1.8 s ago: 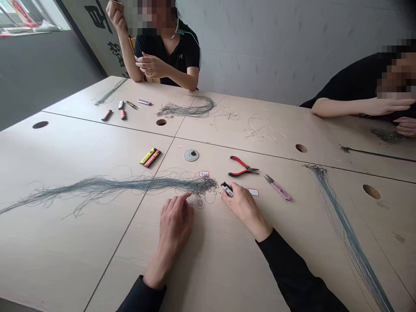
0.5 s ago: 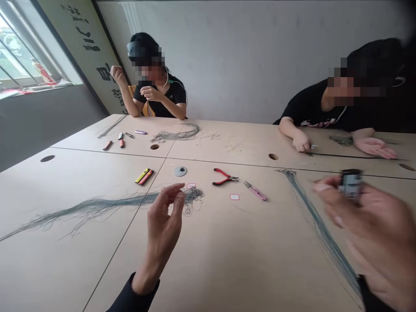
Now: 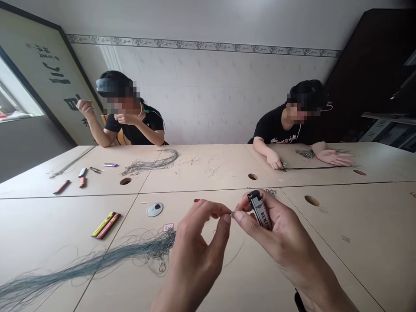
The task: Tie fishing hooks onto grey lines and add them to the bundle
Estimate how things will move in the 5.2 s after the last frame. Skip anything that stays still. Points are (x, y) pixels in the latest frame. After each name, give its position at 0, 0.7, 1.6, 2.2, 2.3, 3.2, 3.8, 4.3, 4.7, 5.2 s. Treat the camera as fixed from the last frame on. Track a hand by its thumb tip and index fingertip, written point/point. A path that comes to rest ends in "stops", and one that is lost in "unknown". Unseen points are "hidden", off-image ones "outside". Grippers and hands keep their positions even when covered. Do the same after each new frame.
grey and black lighter: (260, 211) (263, 215) (252, 217) (249, 217) (249, 217) (245, 222) (247, 218) (249, 217) (249, 219) (243, 222)
fishing hook with grey line: (232, 214) (236, 217) (233, 215) (229, 213) (228, 213) (226, 216) (224, 214) (228, 212) (230, 214) (218, 208)
left hand: (228, 214)/(233, 216) (235, 218)/(234, 225) (234, 213)/(233, 220) (229, 208)/(229, 217) (227, 207)/(227, 217) (225, 204)/(226, 223) (224, 204)/(225, 218) (223, 204)/(229, 213) (231, 210)/(231, 217) (215, 200)/(218, 208)
right hand: (237, 209)/(240, 212) (241, 211)/(242, 214) (235, 214)/(242, 230) (231, 214)/(237, 228) (230, 213)/(238, 228) (228, 219)/(230, 229) (227, 216)/(228, 226) (228, 213)/(233, 230) (228, 216)/(233, 233) (220, 221)/(228, 236)

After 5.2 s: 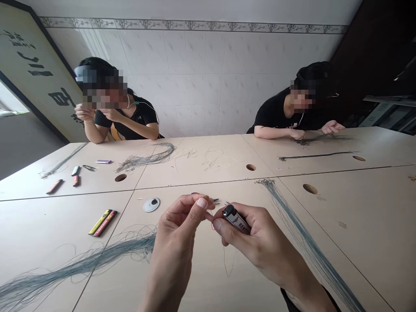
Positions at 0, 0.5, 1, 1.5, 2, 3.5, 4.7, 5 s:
grey and black lighter: (237, 220) (250, 212) (251, 210) (250, 209) (241, 214) (241, 208) (243, 210) (242, 212)
fishing hook with grey line: (209, 206) (223, 207) (223, 209) (224, 209) (217, 205) (217, 205) (218, 207) (221, 210)
left hand: (206, 198)/(210, 207) (227, 207)/(227, 214) (224, 206)/(224, 221) (228, 210)/(227, 222) (219, 204)/(219, 220) (220, 202)/(219, 215) (219, 203)/(218, 220) (222, 208)/(221, 222)
right hand: (212, 220)/(221, 235) (227, 204)/(228, 218) (228, 200)/(234, 221) (227, 202)/(233, 221) (242, 188)/(233, 224) (219, 204)/(217, 212) (221, 206)/(222, 216) (220, 209)/(225, 221)

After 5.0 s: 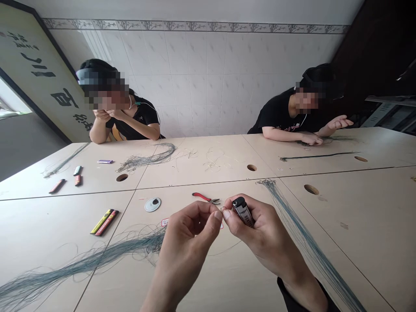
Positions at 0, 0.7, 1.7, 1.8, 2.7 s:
grey and black lighter: (243, 212) (241, 213) (231, 219) stops
right hand: (221, 209)/(226, 221) (220, 208)/(224, 221) (228, 198)/(225, 229) (227, 198)/(224, 230) (228, 197)/(228, 228)

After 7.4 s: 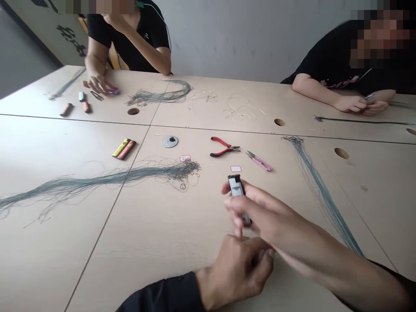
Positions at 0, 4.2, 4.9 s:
grey and black lighter: (239, 198) (204, 169) (241, 156)
right hand: (219, 196)/(215, 197) (201, 174)/(204, 176) (231, 161)/(241, 166)

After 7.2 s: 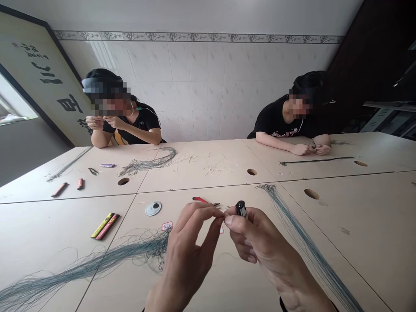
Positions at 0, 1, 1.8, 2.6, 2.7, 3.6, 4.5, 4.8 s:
grey and black lighter: (242, 211) (246, 214) (242, 216) (202, 268) (204, 267) stops
pink thread snips: (241, 218) (241, 218) (241, 218) (241, 218) (241, 218) (235, 200) (233, 212) (229, 217)
fishing hook with grey line: (224, 215) (220, 208) (215, 210) (187, 202) (188, 203) (201, 208) (212, 213) (207, 210)
left hand: (215, 218)/(223, 219) (221, 208)/(224, 217) (213, 204)/(216, 218) (187, 197)/(188, 207) (189, 198)/(190, 207) (201, 203)/(202, 216) (212, 210)/(214, 223) (206, 205)/(207, 220)
right hand: (222, 217)/(237, 229) (222, 208)/(221, 214) (220, 211)/(218, 216) (201, 274)/(198, 267) (204, 270)/(204, 262) (223, 203)/(223, 202) (212, 212)/(215, 228) (228, 201)/(216, 225)

